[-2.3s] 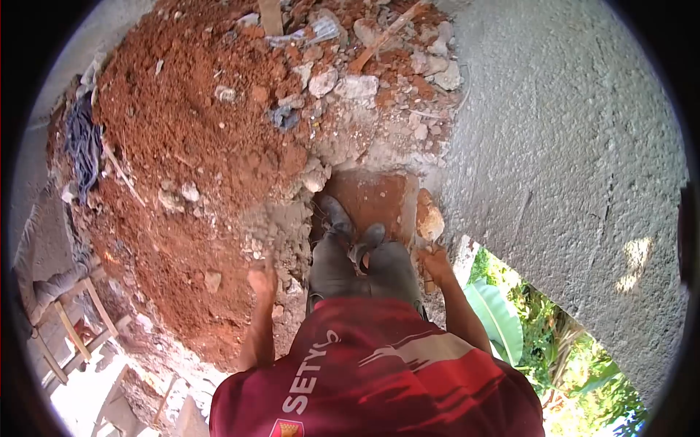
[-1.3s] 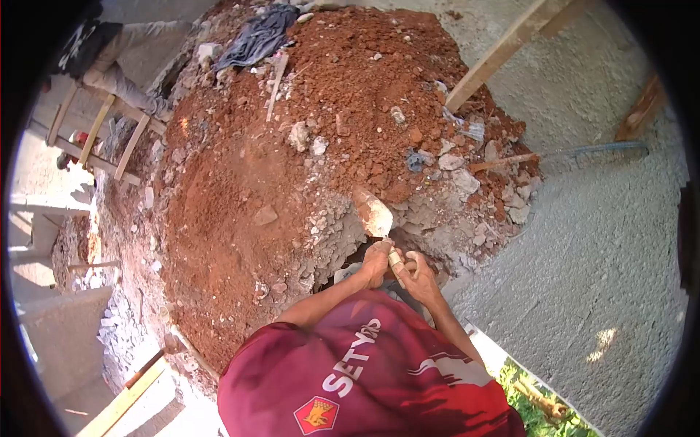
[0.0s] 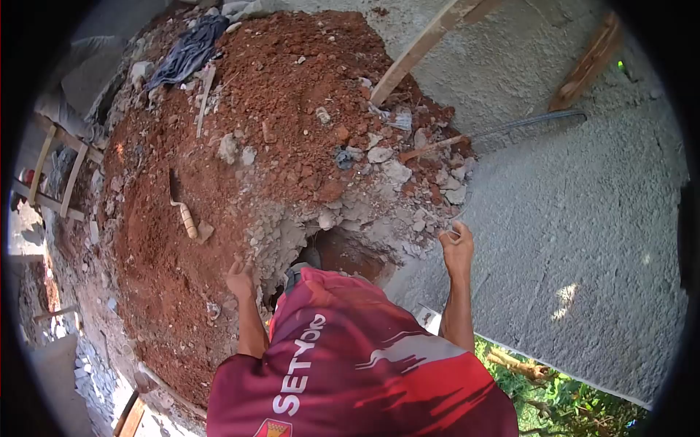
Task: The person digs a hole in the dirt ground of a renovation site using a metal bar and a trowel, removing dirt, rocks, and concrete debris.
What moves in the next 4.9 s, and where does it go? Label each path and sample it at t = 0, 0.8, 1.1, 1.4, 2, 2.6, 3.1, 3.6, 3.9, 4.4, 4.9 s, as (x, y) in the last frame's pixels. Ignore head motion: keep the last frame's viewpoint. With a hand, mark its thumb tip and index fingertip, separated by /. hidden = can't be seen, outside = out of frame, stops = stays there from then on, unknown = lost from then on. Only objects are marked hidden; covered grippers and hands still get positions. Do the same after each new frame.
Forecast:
long ribbed metal digging bar: (490, 131) (490, 131) (490, 131) (480, 132) (478, 148) (462, 173) (446, 232) (426, 280) (383, 268) (370, 280) (366, 276)
left hand: (246, 262)/(239, 258) (245, 278)/(247, 288) (255, 304)/(261, 314) (287, 329)/(290, 339) (274, 277)/(272, 283) (254, 251)/(251, 253) (477, 257)/(468, 228) (429, 289)/(416, 291) (379, 278)/(376, 270) (383, 281)/(372, 286) (380, 277)/(372, 279)
right hand: (444, 235)/(456, 223) (486, 165)/(486, 168) (522, 127)/(524, 144) (529, 113)/(523, 120) (602, 172)/(583, 151) (628, 221)/(605, 197) unknown

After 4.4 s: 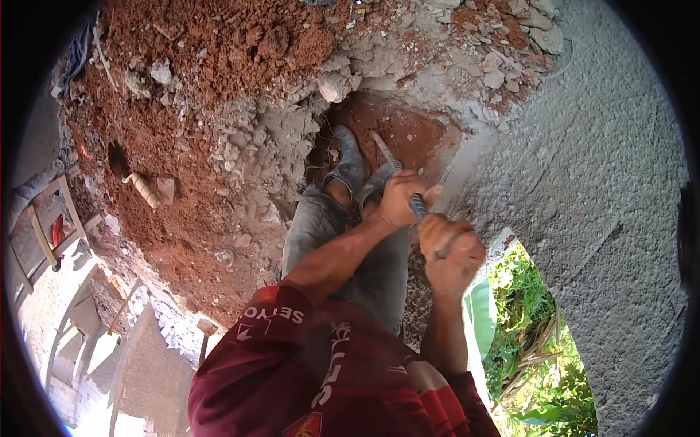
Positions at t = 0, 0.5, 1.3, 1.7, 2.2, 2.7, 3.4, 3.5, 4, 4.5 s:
long ribbed metal digging bar: (413, 199) (412, 176) (456, 155) (423, 153) (406, 137) (453, 168) (424, 150) (453, 167) (405, 128) (503, 204)
left hand: (440, 191)/(420, 201) (437, 171)/(424, 174) (477, 155)/(454, 165) (442, 142)/(420, 151) (427, 125)/(405, 135) (472, 159)/(443, 168) (441, 147)/(416, 152) (465, 163)/(440, 169) (417, 128)/(399, 136) (516, 195)/(490, 202)
right hand: (472, 242)/(440, 253) (467, 184)/(452, 197) (519, 209)/(504, 216) (497, 158)/(466, 187) (488, 176)/(448, 178) (601, 228)/(547, 249) (518, 169)/(487, 193) (591, 209)/(554, 230) (476, 122)/(450, 149) (645, 298)/(611, 309)

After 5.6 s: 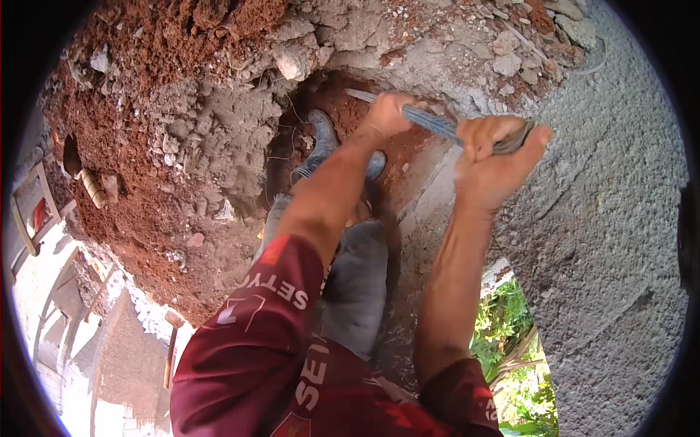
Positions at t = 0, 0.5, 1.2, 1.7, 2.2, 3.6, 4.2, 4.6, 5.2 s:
long ribbed metal digging bar: (416, 115) (467, 207) (318, 189) (489, 223) (314, 181) (516, 224) (366, 168) (484, 162) (447, 155)
left hand: (445, 109)/(424, 118) (479, 180)/(443, 191) (345, 150)/(343, 169) (500, 181)/(462, 193) (332, 151)/(329, 167) (541, 203)/(502, 213) (395, 149)/(378, 165) (505, 156)/(479, 165) (462, 151)/(437, 157)

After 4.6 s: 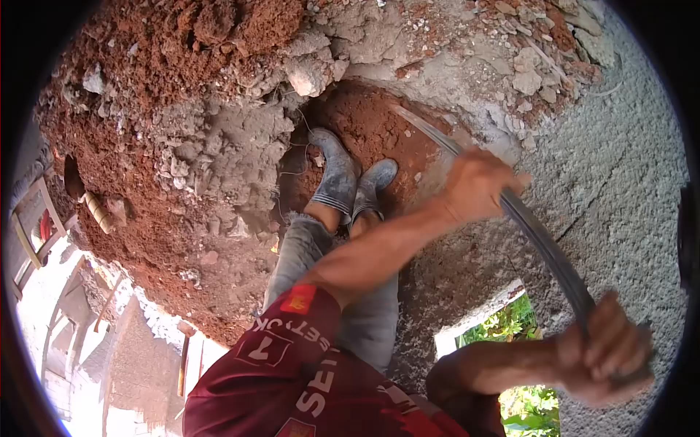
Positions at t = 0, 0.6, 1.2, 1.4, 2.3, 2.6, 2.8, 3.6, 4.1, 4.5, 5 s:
long ribbed metal digging bar: (510, 201) (473, 192) (464, 168) (471, 194) (476, 193) (536, 262) (450, 171) (435, 188) (494, 219) (431, 193) (461, 197)
left hand: (527, 189)/(501, 196) (483, 176)/(458, 182) (476, 156)/(456, 156) (478, 178)/(458, 183) (488, 189)/(465, 194) (563, 253)/(529, 262) (454, 170)/(444, 172) (448, 184)/(435, 190) (518, 210)/(489, 222) (449, 182)/(439, 188) (483, 191)/(461, 199)
right hand: (632, 335)/(595, 346) (628, 296)/(583, 306) (589, 231)/(545, 242) (628, 268)/(583, 283) (636, 265)/(596, 284) unknown

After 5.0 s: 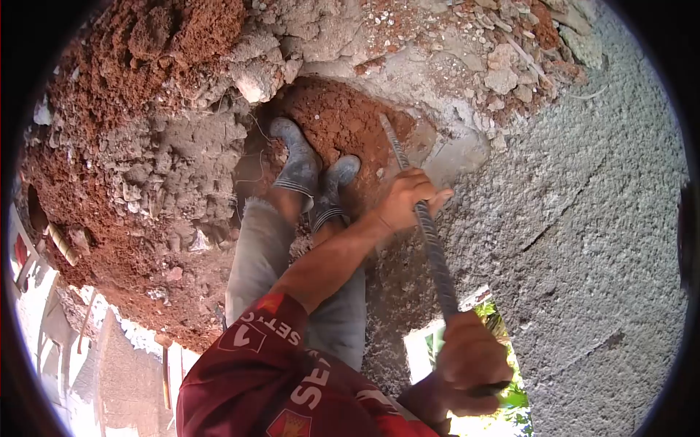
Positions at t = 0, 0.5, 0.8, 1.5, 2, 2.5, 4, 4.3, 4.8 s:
long ribbed metal digging bar: (423, 215) (365, 201) (384, 220) (314, 210) (490, 264) (413, 177) (418, 136) (413, 160) outside
left hand: (448, 198)/(424, 207) (378, 171)/(367, 182) (401, 191)/(381, 203) (332, 177)/(331, 193) (502, 239)/(473, 240) (429, 175)/(406, 175) (432, 133)/(421, 135) (420, 148)/(407, 148) (469, 348)/(475, 302)
right hand: (499, 402)/(472, 380) (395, 261)/(407, 272) (421, 372)/(418, 358) (272, 340)/(294, 333) outside/(590, 434) (528, 260)/(493, 256) (588, 203)/(541, 197) (610, 216)/(544, 223) unknown

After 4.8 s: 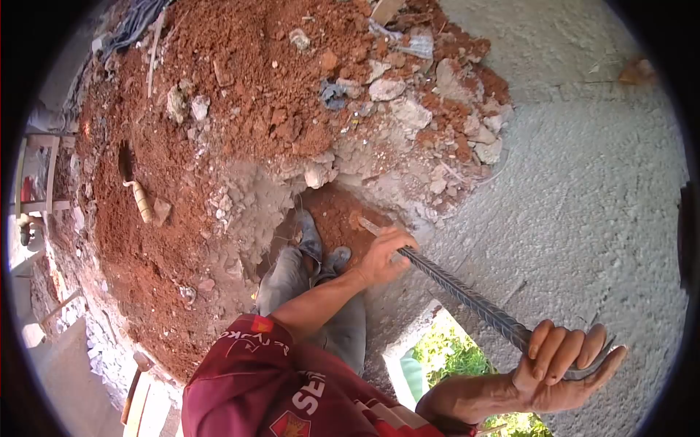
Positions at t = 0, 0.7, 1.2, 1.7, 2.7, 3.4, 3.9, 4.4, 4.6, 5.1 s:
long ribbed metal digging bar: (437, 273) hidden (587, 391) (616, 321) (671, 166) (590, 49) (576, 75) (540, 95) (567, 107) (567, 107)
left hand: (415, 265)/(413, 247) (359, 144)/(355, 145) (346, 138)/(359, 151) (362, 120)/(373, 132) (107, 96)/(123, 108) (219, 251)/(222, 256) (192, 280)/(201, 285) (221, 289)/(224, 296) (208, 292)/(217, 300) (292, 244)/(290, 243)

